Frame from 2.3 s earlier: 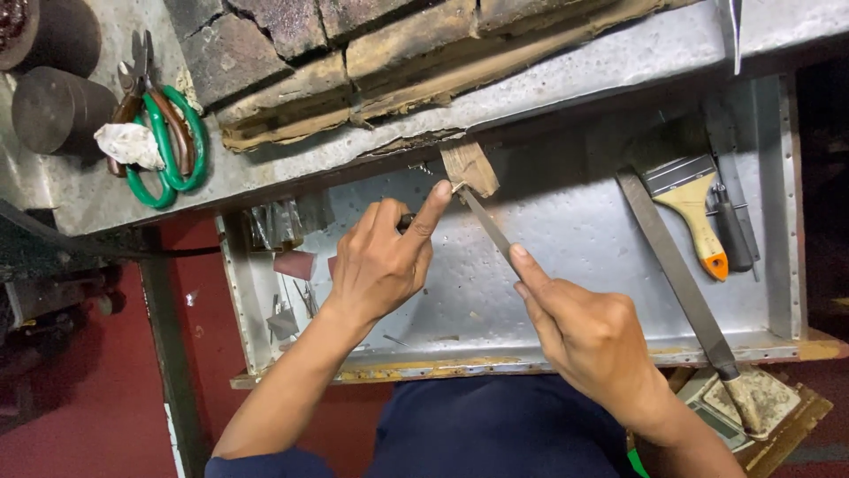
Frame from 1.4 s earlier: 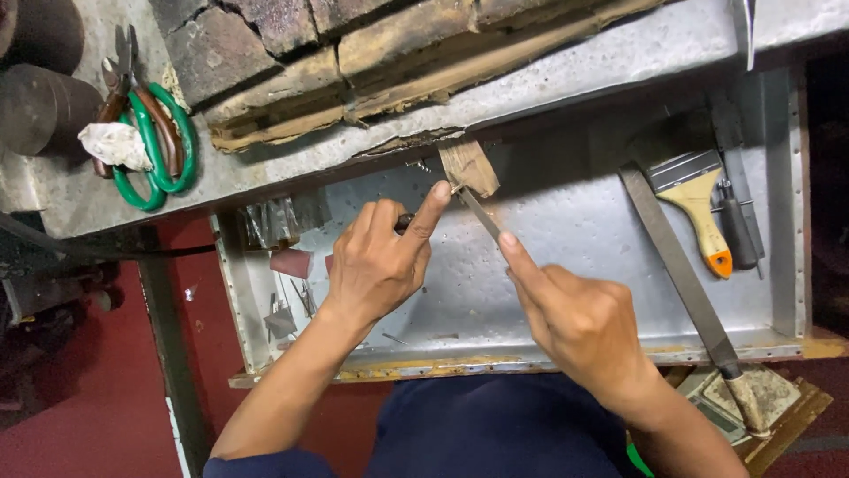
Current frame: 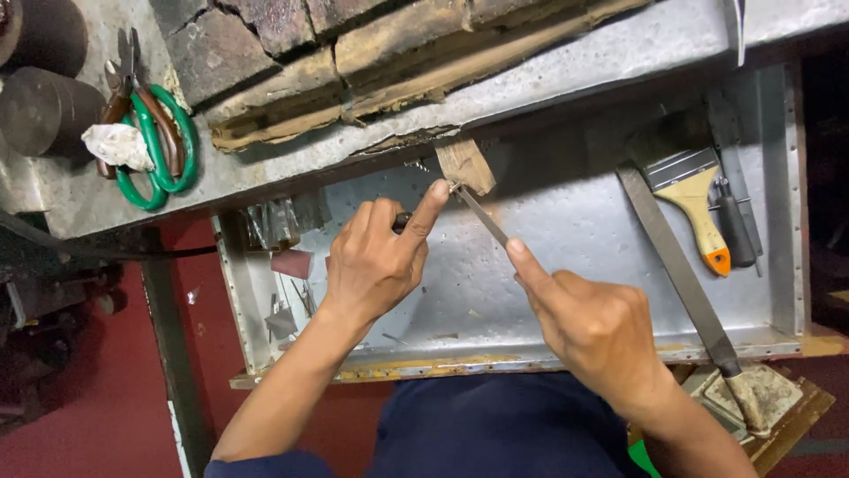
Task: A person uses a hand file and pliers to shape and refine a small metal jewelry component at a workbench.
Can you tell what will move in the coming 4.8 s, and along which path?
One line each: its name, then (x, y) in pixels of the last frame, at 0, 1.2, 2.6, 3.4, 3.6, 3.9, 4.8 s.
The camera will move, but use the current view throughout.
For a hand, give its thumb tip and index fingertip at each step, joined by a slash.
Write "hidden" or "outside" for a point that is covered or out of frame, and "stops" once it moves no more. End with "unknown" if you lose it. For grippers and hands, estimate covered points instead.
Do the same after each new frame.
pointed metal hand file: (496, 232) (488, 224) (495, 231) (499, 239) (499, 240) (505, 239) (560, 285)
red-handled pliers: (401, 222) (403, 224) (402, 224) (402, 224) (401, 225) (399, 227) (458, 375)
small metal jewelry piece: (455, 187) (457, 189) (457, 187) (457, 185) (456, 187) (454, 186) (534, 314)
left hand: (398, 223)/(439, 195) (401, 226)/(439, 195) (400, 227)/(439, 196) (405, 232)/(439, 193) (402, 230)/(437, 195) (403, 232)/(436, 197) (452, 394)/(519, 315)
right hand: (526, 276)/(516, 246) (514, 268)/(505, 237) (520, 271)/(511, 244) (525, 287)/(518, 257) (525, 288)/(518, 257) (530, 289)/(529, 256) (533, 322)/(532, 289)

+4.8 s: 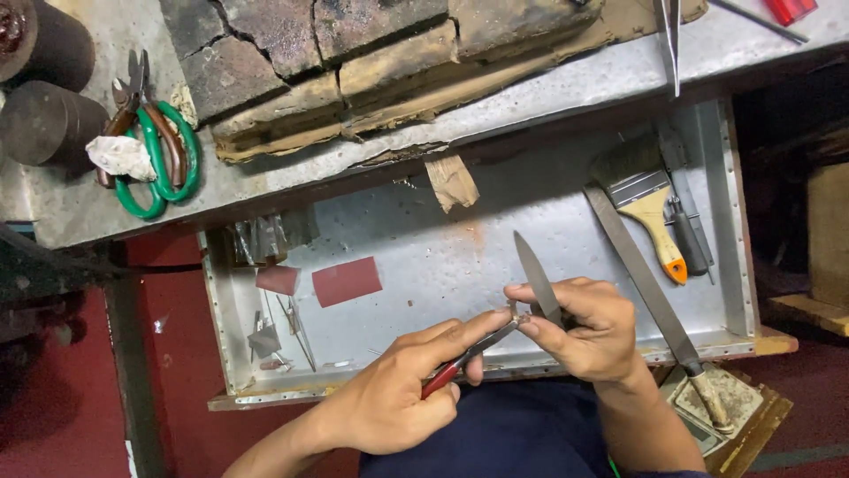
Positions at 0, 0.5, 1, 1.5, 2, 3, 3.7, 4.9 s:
pointed metal hand file: (541, 285) (542, 277) (540, 274) (522, 235) (485, 246) (481, 239) (477, 237) (474, 235)
red-handled pliers: (451, 370) (449, 369) (447, 369) (401, 266) (389, 242) stops
small metal jewelry piece: (519, 312) (517, 309) (515, 309) (456, 218) (441, 202) stops
left hand: (445, 391)/(506, 312) (445, 390)/(505, 308) (440, 395)/(504, 307) (423, 277)/(437, 232) (390, 254)/(428, 209) stops
right hand: (518, 321)/(516, 290) (515, 316)/(513, 285) (514, 316)/(513, 289) (530, 273)/(540, 233) (511, 284)/(503, 258) (528, 276)/(494, 252) (517, 276)/(490, 248) (534, 284)/(488, 247)

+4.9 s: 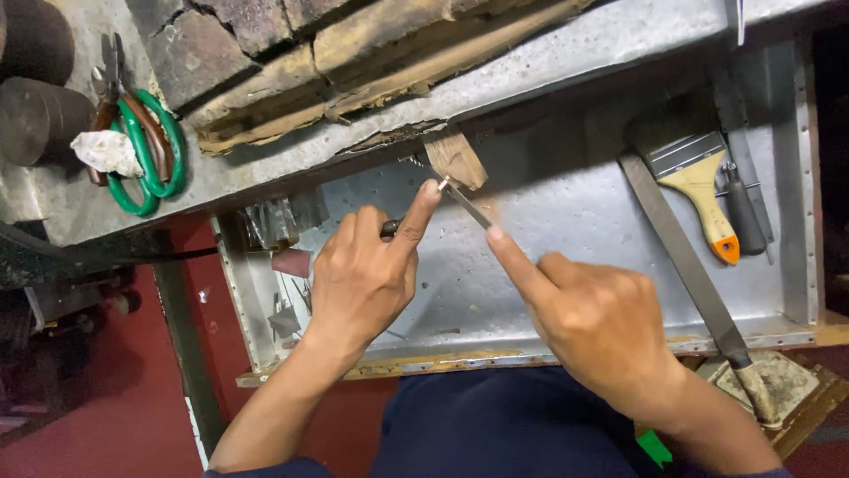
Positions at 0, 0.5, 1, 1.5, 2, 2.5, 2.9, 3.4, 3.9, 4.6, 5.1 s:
right hand: (550, 272)/(496, 234) (542, 267)/(495, 236) (527, 267)/(496, 230) (545, 272)/(498, 235) (525, 268)/(497, 233) (529, 271)/(501, 240) (570, 261)/(503, 235) (535, 256)/(502, 232) (520, 262)/(500, 234) (542, 265)/(506, 240) (537, 263)/(502, 239)

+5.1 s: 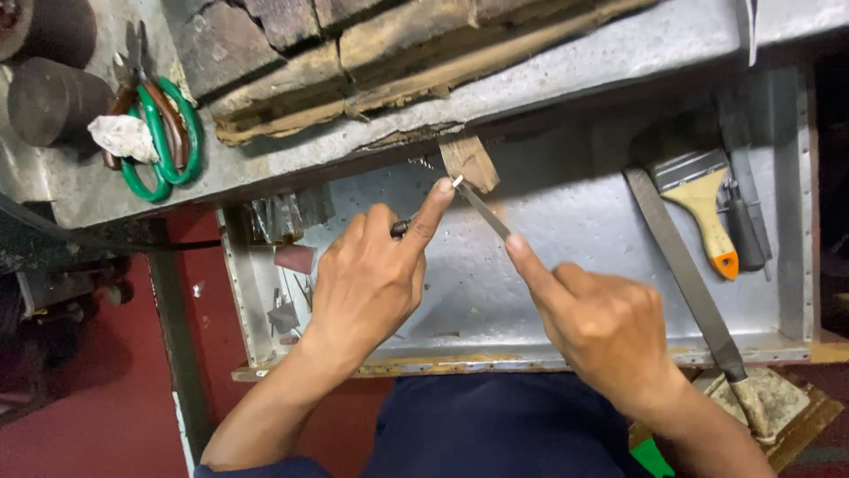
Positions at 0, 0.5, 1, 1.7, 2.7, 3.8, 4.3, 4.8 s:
pointed metal hand file: (499, 227) (523, 236) (503, 229) (499, 221) (504, 227) (500, 226) stops
right hand: (544, 268)/(512, 241) (556, 282)/(547, 254) (589, 271)/(523, 248) (546, 253)/(514, 235) (532, 275)/(521, 238) (574, 266)/(514, 241) (530, 262)/(511, 234) (548, 265)/(512, 239)

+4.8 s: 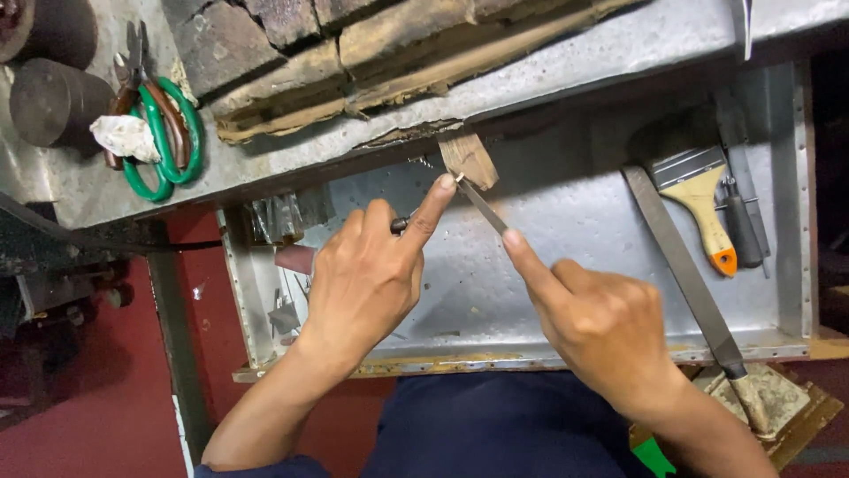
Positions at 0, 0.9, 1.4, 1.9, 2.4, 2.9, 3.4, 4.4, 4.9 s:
pointed metal hand file: (495, 222) (502, 228) (499, 225) (495, 218) (494, 218) (498, 225) (548, 208) (580, 264) (579, 261)
red-handled pliers: (399, 226) (400, 225) (399, 225) (399, 224) (399, 224) (399, 224) (410, 264) (432, 357) (430, 357)
small metal jewelry piece: (459, 178) (458, 184) (457, 183) (458, 180) (459, 180) (457, 181) (449, 198) (512, 298) (511, 296)
left hand: (395, 240)/(447, 183) (392, 231)/(443, 192) (392, 231)/(443, 190) (393, 232)/(445, 188) (390, 233)/(445, 188) (391, 233)/(444, 189) (436, 262)/(438, 194) (430, 372)/(495, 294) (423, 380)/(495, 294)
right hand: (545, 264)/(510, 237) (567, 264)/(519, 245) (577, 267)/(515, 243) (548, 253)/(509, 234) (542, 261)/(510, 236) (571, 267)/(514, 241) (552, 260)/(569, 225) (522, 305)/(534, 291) (520, 304)/(532, 289)

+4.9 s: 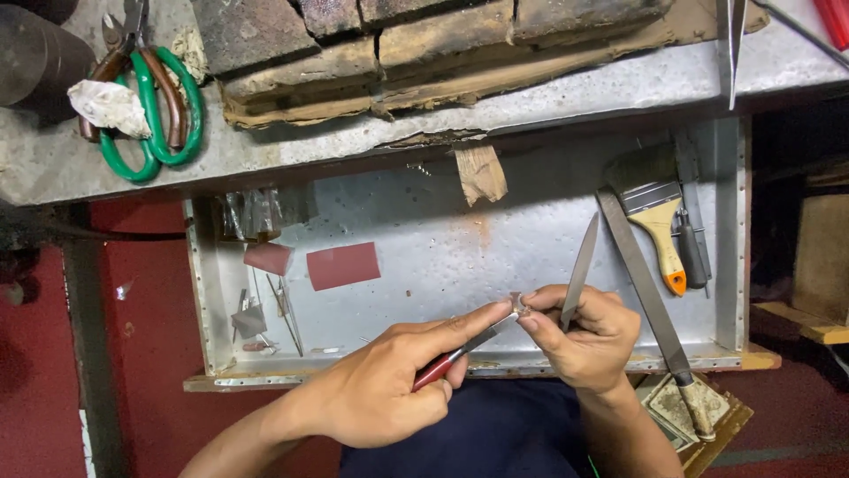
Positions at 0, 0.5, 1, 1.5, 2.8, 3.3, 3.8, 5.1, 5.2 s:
pointed metal hand file: (578, 275) (579, 273) (575, 273) (586, 272) (588, 280) (588, 279) (531, 255) (531, 248) (543, 252)
red-handled pliers: (444, 362) (453, 364) (447, 366) (458, 385) (451, 378) (453, 378) (411, 278) (401, 229) (411, 277)
small metal jewelry piece: (519, 305) (522, 305) (519, 307) (532, 327) (518, 320) (519, 319) (469, 231) (464, 194) (472, 217)
left hand: (436, 386)/(511, 302) (439, 388)/(517, 303) (440, 384)/(512, 300) (450, 411)/(527, 325) (437, 403)/(511, 312) (438, 404)/(513, 312) (421, 305)/(456, 237) (406, 248)/(452, 197) (432, 278)/(464, 217)
right hand: (521, 313)/(531, 300) (525, 312)/(532, 297) (520, 313)/(530, 300) (542, 333)/(538, 295) (528, 329)/(530, 316) (530, 327)/(530, 317) (539, 295)/(533, 255) (541, 280)/(565, 236) (537, 278)/(560, 238)

